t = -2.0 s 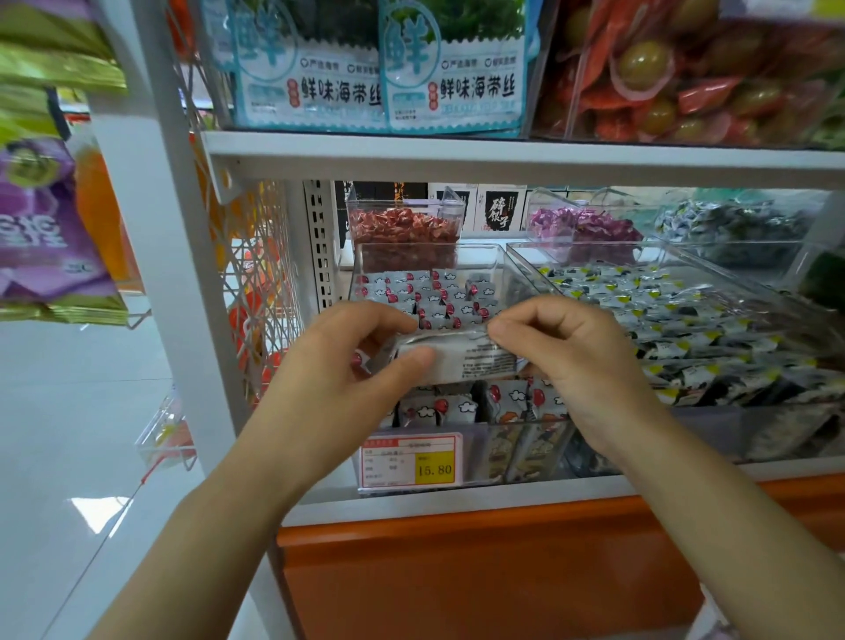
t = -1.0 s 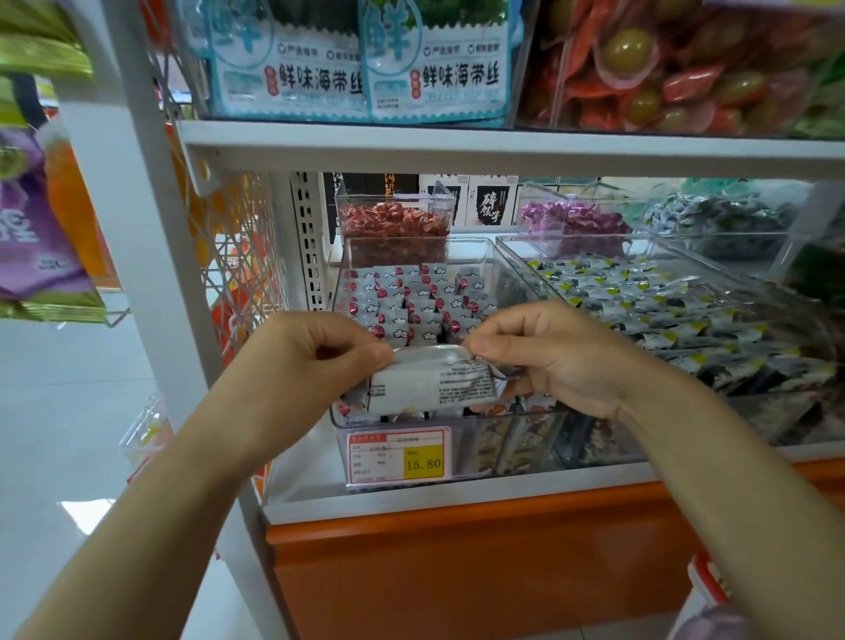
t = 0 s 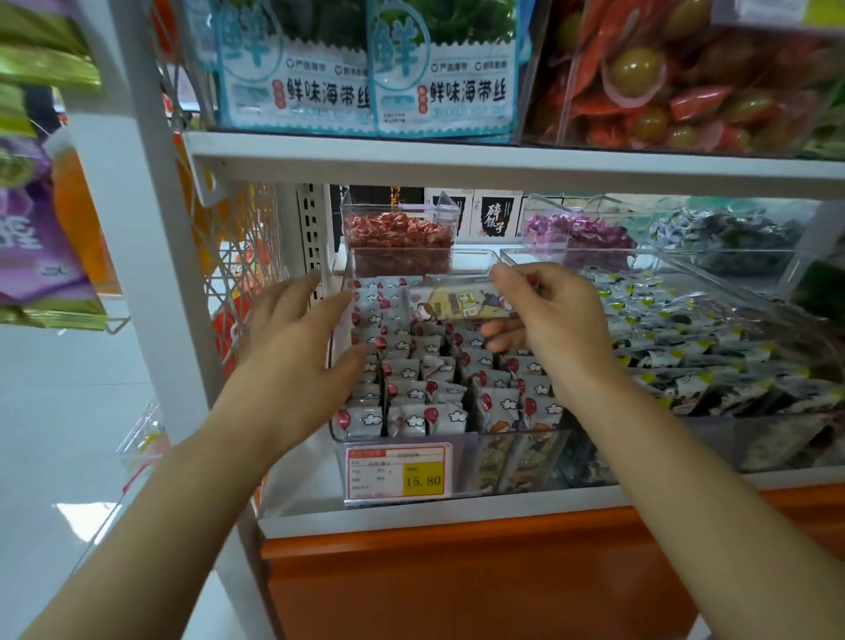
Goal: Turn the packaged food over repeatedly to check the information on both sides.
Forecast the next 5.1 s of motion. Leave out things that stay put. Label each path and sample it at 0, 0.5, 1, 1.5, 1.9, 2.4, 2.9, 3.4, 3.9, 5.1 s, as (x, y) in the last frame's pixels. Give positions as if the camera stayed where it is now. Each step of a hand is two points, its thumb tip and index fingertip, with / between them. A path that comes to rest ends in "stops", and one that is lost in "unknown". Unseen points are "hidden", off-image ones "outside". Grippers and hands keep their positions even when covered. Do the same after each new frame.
small cartoon-printed snack bar packet: (462, 302) (389, 295) (386, 299) (371, 307) hidden hidden hidden hidden hidden hidden
small cartoon-printed snack bar packet: hidden hidden hidden hidden hidden (371, 289) (423, 342) (414, 340) (429, 334) (434, 381)
left hand: (359, 337)/(348, 274) (382, 351)/(367, 315) (386, 369)/(358, 318) (389, 369)/(343, 286) (392, 374)/(348, 293) (370, 358)/(330, 289) (363, 340)/(360, 316) (328, 319)/(352, 350) (360, 363)/(376, 330) (404, 360)/(403, 360)
right hand: (496, 269)/(496, 275) (386, 267)/(393, 259) (374, 272)/(386, 260) (346, 312)/(371, 298) (362, 297)/(374, 317) (372, 251)/(368, 257) (492, 309)/(482, 317) (483, 345)/(474, 327) (501, 341)/(499, 320) (457, 342)/(452, 353)

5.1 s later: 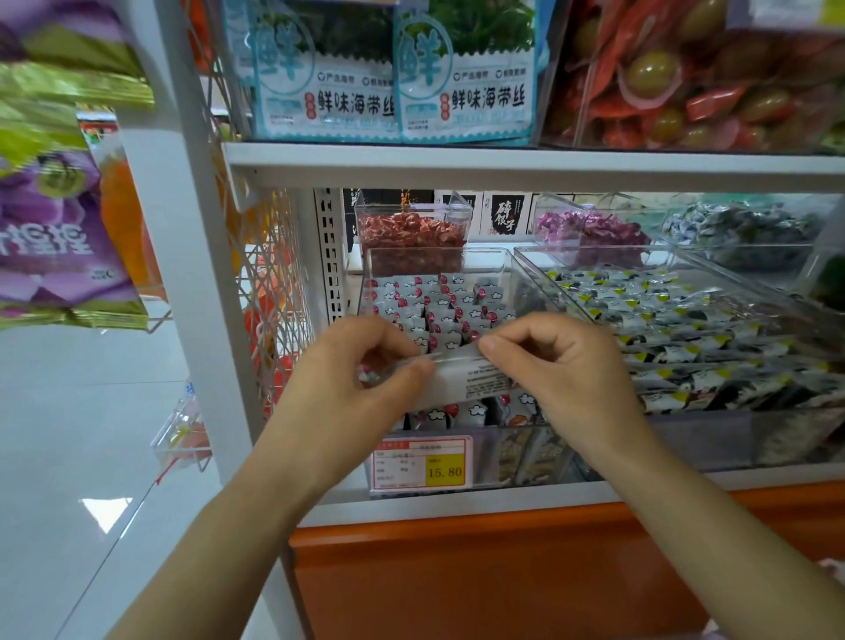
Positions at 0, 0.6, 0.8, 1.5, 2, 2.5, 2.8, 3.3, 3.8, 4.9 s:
small cartoon-printed snack bar packet: (456, 376) (438, 374) (437, 379) (433, 332) (405, 278) hidden hidden hidden hidden hidden
small cartoon-printed snack bar packet: hidden hidden hidden hidden hidden hidden hidden (435, 275) (426, 332) (444, 326)
left hand: (428, 356)/(426, 356) (430, 368)/(430, 357) (411, 365)/(423, 337) (393, 317)/(390, 300) (401, 351)/(359, 286) (405, 356)/(362, 284) (408, 356)/(367, 286) (375, 335)/(347, 285) (345, 318)/(357, 361) (394, 338)/(395, 333)
right hand: (477, 339)/(472, 350) (472, 341)/(469, 352) (478, 360)/(473, 368) (460, 338)/(465, 293) (398, 257)/(411, 238) (386, 294)/(371, 303) (383, 299)/(381, 298) (475, 236)/(473, 243) (488, 336)/(483, 320) (517, 329)/(503, 319)

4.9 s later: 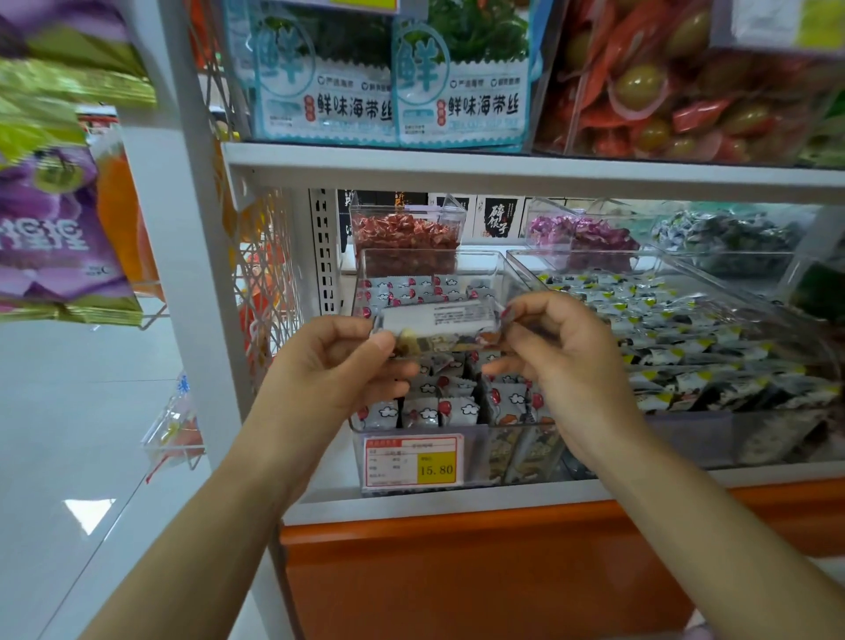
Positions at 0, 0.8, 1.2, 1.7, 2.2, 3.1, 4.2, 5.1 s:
small cartoon-printed snack bar packet: (437, 326) (453, 373) (433, 390) (442, 373) (450, 366) (394, 273) hidden hidden
small cartoon-printed snack bar packet: hidden hidden hidden hidden hidden hidden (401, 256) (433, 331)
left hand: (388, 337)/(389, 332) (429, 371)/(417, 353) (398, 358)/(381, 389) (418, 373)/(412, 339) (411, 352)/(424, 332) (413, 345)/(357, 281) (397, 336)/(348, 275) (351, 319)/(374, 356)
right hand: (508, 329)/(495, 320) (482, 330)/(477, 346) (466, 345)/(455, 353) (476, 338)/(468, 351) (483, 343)/(479, 349) (391, 253)/(398, 240) (429, 223)/(429, 227) (495, 346)/(486, 330)

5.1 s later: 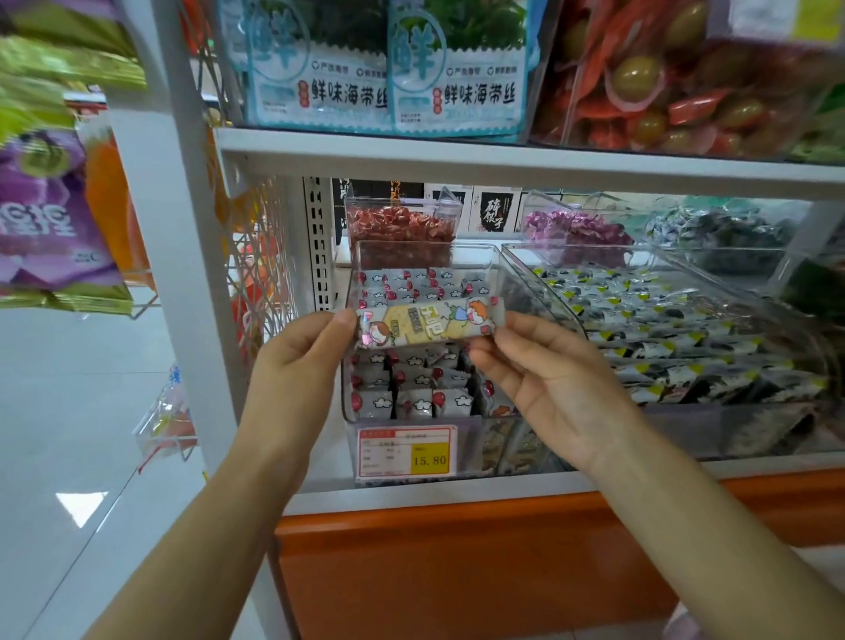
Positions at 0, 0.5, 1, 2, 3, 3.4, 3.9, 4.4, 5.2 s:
small cartoon-printed snack bar packet: (428, 322) (441, 326) (451, 333) (446, 374) (443, 356) (424, 323) (464, 249) (416, 244) hidden
left hand: (346, 310)/(369, 347) (375, 324)/(393, 349) (385, 352)/(408, 310) (419, 345)/(411, 371) (406, 347)/(410, 312) (380, 310)/(386, 307) (432, 296)/(394, 287) (436, 296)/(394, 284) (387, 315)/(358, 265)
right hand: (490, 338)/(481, 321) (503, 333)/(501, 319) (500, 321)/(490, 315) (474, 334)/(472, 346) (486, 333)/(475, 340) (456, 337)/(461, 280) (480, 226)/(490, 221) (433, 219)/(447, 223) (379, 256)/(371, 254)

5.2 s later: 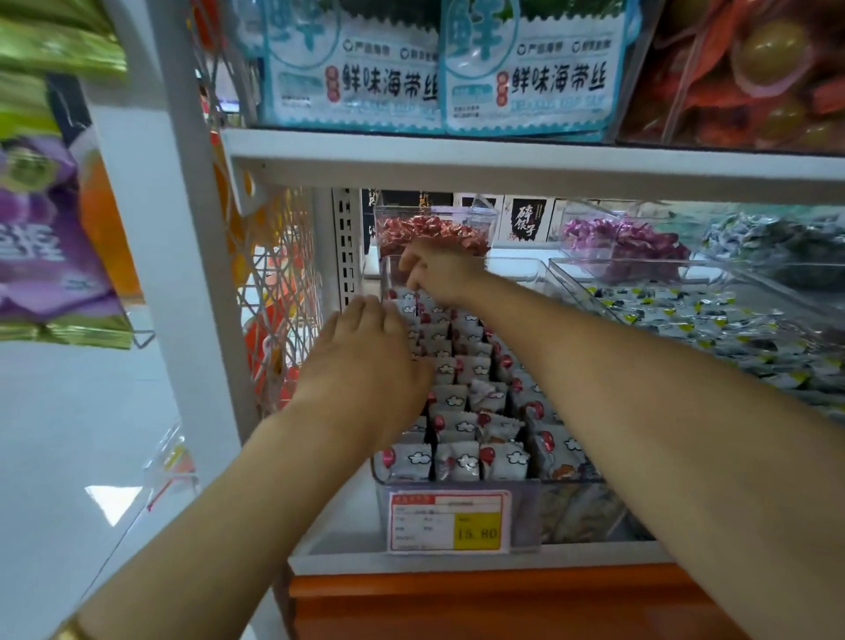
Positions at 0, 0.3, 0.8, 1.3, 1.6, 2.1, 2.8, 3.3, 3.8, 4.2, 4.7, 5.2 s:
small cartoon-printed snack bar packet: hidden hidden (455, 286) (507, 390) (482, 388) (501, 383) (499, 404) (514, 441) (511, 462) (518, 447) (524, 454) (515, 391)
left hand: (423, 345)/(391, 286) (427, 346)/(397, 281) (416, 335)/(382, 282) (450, 377)/(455, 380) (397, 353)/(416, 424) (426, 428)/(451, 378) (453, 418)/(453, 354) (484, 420)/(466, 409) (469, 426)/(469, 477) (484, 422)/(476, 441) (486, 455)/(489, 401) (456, 386)/(471, 397)
right hand: (413, 273)/(404, 270) (406, 280)/(406, 275) (505, 250)/(506, 254) (587, 377)/(571, 375) (569, 394)/(546, 371) (582, 391)/(566, 359) (555, 386)/(536, 367) (552, 384)/(551, 410) (548, 398)/(535, 418) (555, 388)/(545, 409) (579, 419)/(546, 427) (579, 416)/(551, 331)

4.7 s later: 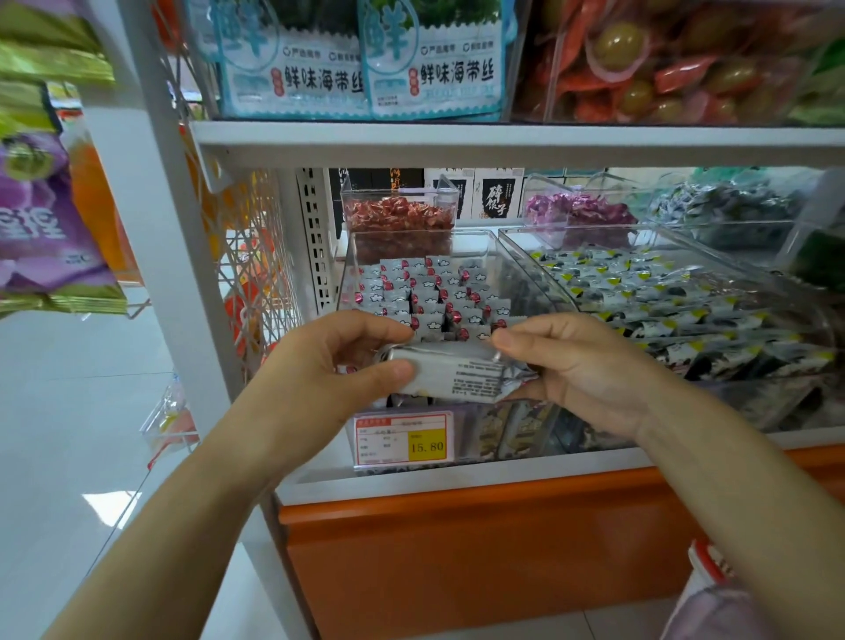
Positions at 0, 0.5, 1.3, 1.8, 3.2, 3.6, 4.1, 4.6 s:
small cartoon-printed snack bar packet: (452, 372) (444, 326) (456, 239) (387, 228) hidden hidden hidden hidden
small cartoon-printed snack bar packet: (409, 393) (409, 393) (409, 393) (409, 393) (408, 383) (456, 331) (451, 338) (453, 327)
left hand: (415, 367)/(423, 334) (399, 326)/(412, 335) (427, 267)/(391, 269) (426, 272)/(416, 269) (378, 359)/(361, 297) (414, 359)/(413, 339) (408, 352)/(415, 345) (377, 324)/(412, 352)
right hand: (495, 344)/(473, 355) (487, 336)/(472, 278) (466, 211)/(480, 208) (391, 203)/(405, 191) (389, 348)/(392, 357) (514, 270)/(501, 281) (496, 305)/(494, 304) (520, 295)/(508, 308)

